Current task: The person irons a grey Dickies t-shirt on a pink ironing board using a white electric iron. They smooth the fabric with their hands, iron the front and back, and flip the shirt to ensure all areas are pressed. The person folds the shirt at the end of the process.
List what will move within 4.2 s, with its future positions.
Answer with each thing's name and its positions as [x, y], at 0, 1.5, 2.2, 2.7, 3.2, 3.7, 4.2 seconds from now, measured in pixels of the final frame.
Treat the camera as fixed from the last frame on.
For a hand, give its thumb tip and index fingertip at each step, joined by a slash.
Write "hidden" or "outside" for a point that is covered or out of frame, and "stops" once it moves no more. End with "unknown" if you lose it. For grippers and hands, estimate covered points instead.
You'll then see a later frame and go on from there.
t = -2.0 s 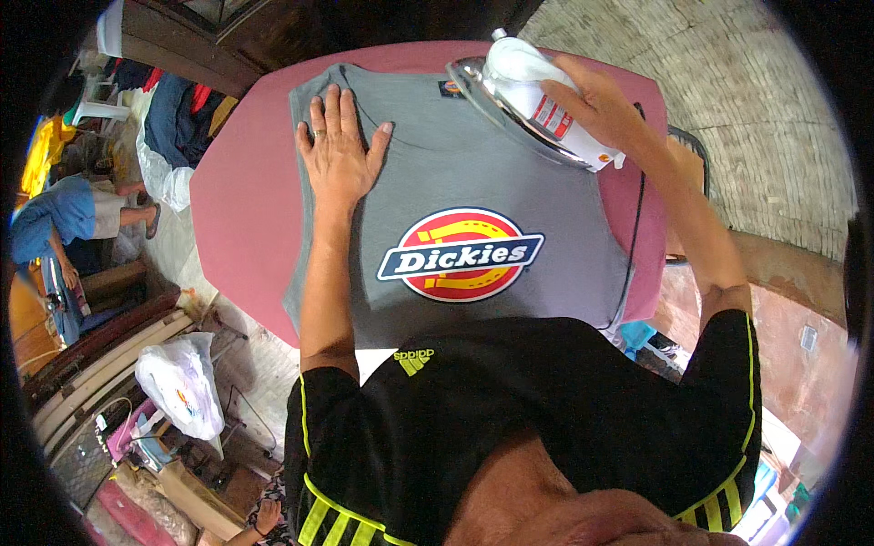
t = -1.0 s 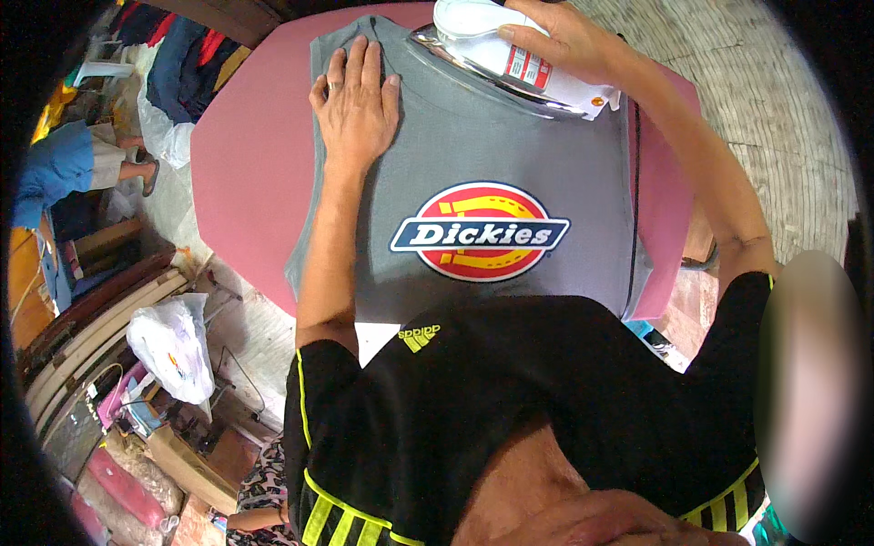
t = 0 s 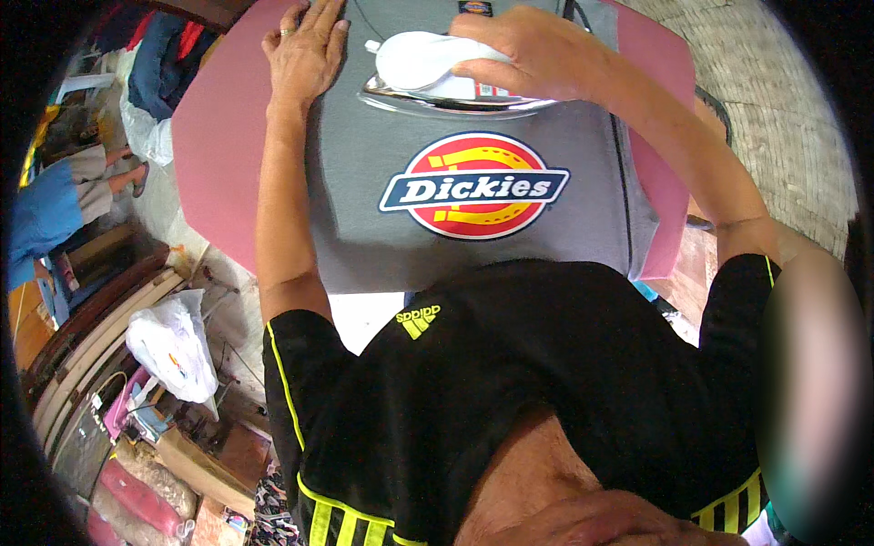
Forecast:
white electric iron: [453, 75] [632, 98] [719, 174] [715, 170] [710, 202] stops
grey Dickies sleeveless shirt: [471, 171] [471, 171] [471, 171] [446, 163] [466, 174] [539, 331] [592, 369]
left hand: [344, 24]/outside [377, 15]/outside [568, 246]/[576, 221] [307, 248]/[282, 236] [287, 248]/[282, 254] [271, 302]/[257, 287] [575, 311]/[599, 286]
right hand: [468, 79]/[475, 54] [651, 22]/[642, 40] [741, 151]/[733, 150] [730, 159]/[748, 148] [625, 236]/[635, 234] [660, 390]/[661, 385] [631, 431]/[643, 423]

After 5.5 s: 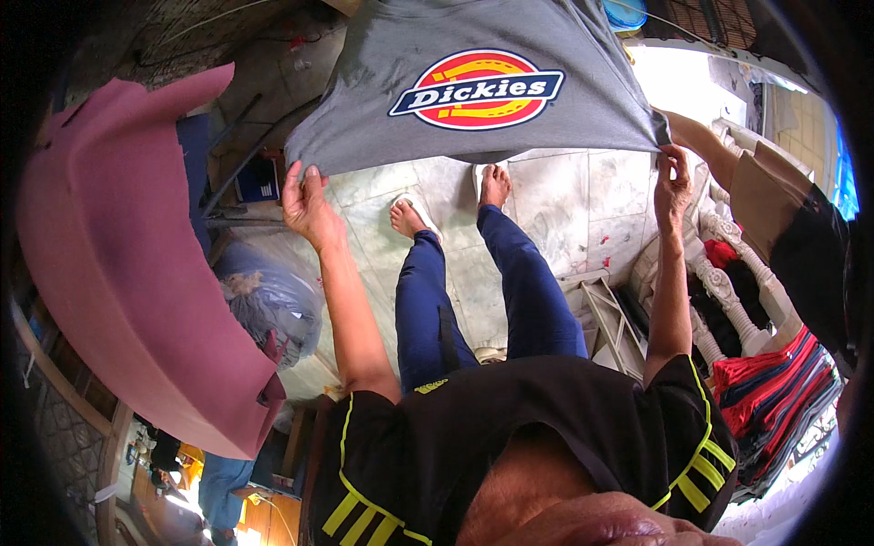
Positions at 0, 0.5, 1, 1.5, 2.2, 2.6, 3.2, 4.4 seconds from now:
grey Dickies sleeveless shirt: [475, 89] [468, 89] [461, 70] stops
grey Dickies sleeveless shirt: hidden hidden hidden hidden [265, 355] [232, 350] [231, 408] outside
left hand: [314, 169]/[303, 161] [299, 158]/[286, 149] [382, 160]/[386, 163] [446, 134]/[438, 125] [306, 330]/[308, 327] [260, 345]/[263, 344] [250, 394]/[252, 390] unknown
right hand: [657, 152]/[659, 146] [652, 136]/[652, 133] [584, 140]/[590, 134] [543, 129]/[543, 121] [179, 407]/[160, 381] [168, 357]/[151, 342] [186, 367]/[170, 356] [83, 433]/[74, 453]

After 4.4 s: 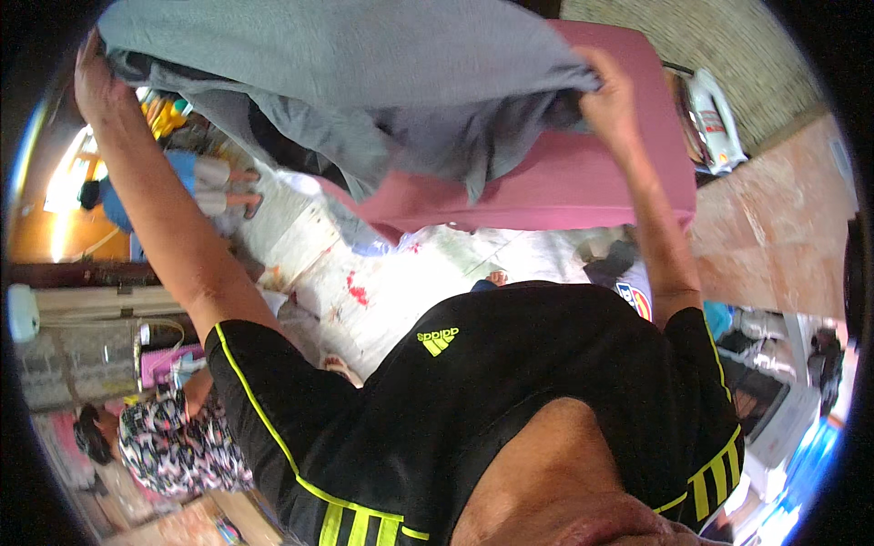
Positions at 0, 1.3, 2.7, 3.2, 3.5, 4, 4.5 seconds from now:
grey Dickies sleeveless shirt: [362, 75] [451, 103] [419, 111] [394, 102] [339, 186] [318, 358] [305, 447]
right hand: [573, 83]/[563, 50] [569, 105]/[556, 93] [577, 130]/[542, 133] [501, 27]/[489, 18] outside [320, 119]/[295, 139] [267, 211]/[244, 226]

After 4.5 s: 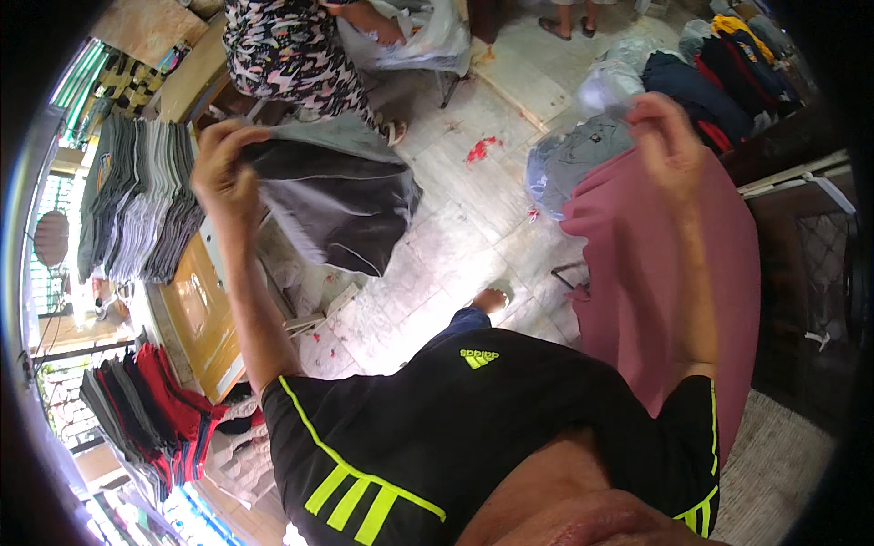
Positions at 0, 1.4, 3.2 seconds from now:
grey Dickies sleeveless shirt: [328, 191] [359, 351] [446, 257]
right hand: [649, 126]/[638, 96] [464, 368]/[452, 330] [535, 363]/[542, 357]

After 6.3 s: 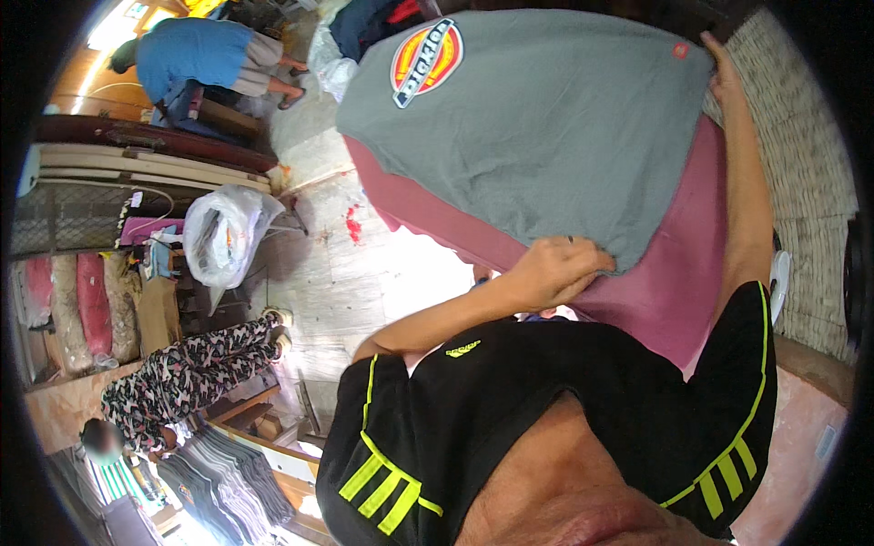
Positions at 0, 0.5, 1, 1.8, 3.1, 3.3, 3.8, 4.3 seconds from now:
grey Dickies sleeveless shirt: [533, 130] [525, 140] [561, 172] [537, 169] [541, 142] [536, 132] [523, 127] [528, 112]
left hand: [590, 279]/[603, 270] [590, 282]/[618, 257] [676, 342]/[700, 322] [460, 189]/[430, 179] [439, 175]/[438, 168] [376, 112]/[368, 110] [359, 93]/[348, 108] [443, 93]/[434, 67]
right hand: [699, 33]/[692, 32] [664, 40]/[668, 27] unknown

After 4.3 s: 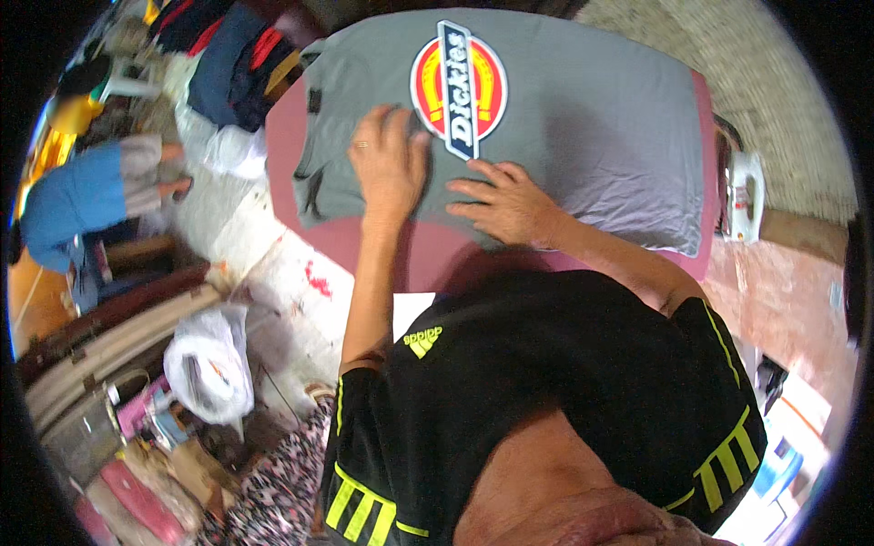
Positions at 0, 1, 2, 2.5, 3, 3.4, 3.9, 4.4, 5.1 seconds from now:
white electric iron: [742, 198] [742, 198] [742, 198] [742, 198] [742, 198] [742, 198] [729, 195] [705, 197] [594, 73]
grey Dickies sleeveless shirt: [512, 130] [528, 152] [518, 161] [508, 156] [521, 140] stops
left hand: [413, 139]/[387, 112] [378, 54]/[356, 28] [500, 247]/[464, 235] [490, 243]/[474, 247] [495, 245]/[515, 219] [587, 232]/[583, 202] [620, 266]/[638, 245] [541, 185]/[511, 144] [517, 183]/[471, 147]
right hand: [480, 225]/[455, 209] [670, 93]/[689, 85] [582, 191]/[581, 155] [532, 205]/[520, 172] [583, 188]/[593, 146] [657, 206]/[678, 176] [743, 187]/[746, 181] [720, 194]/[722, 187] [593, 60]/[602, 49]

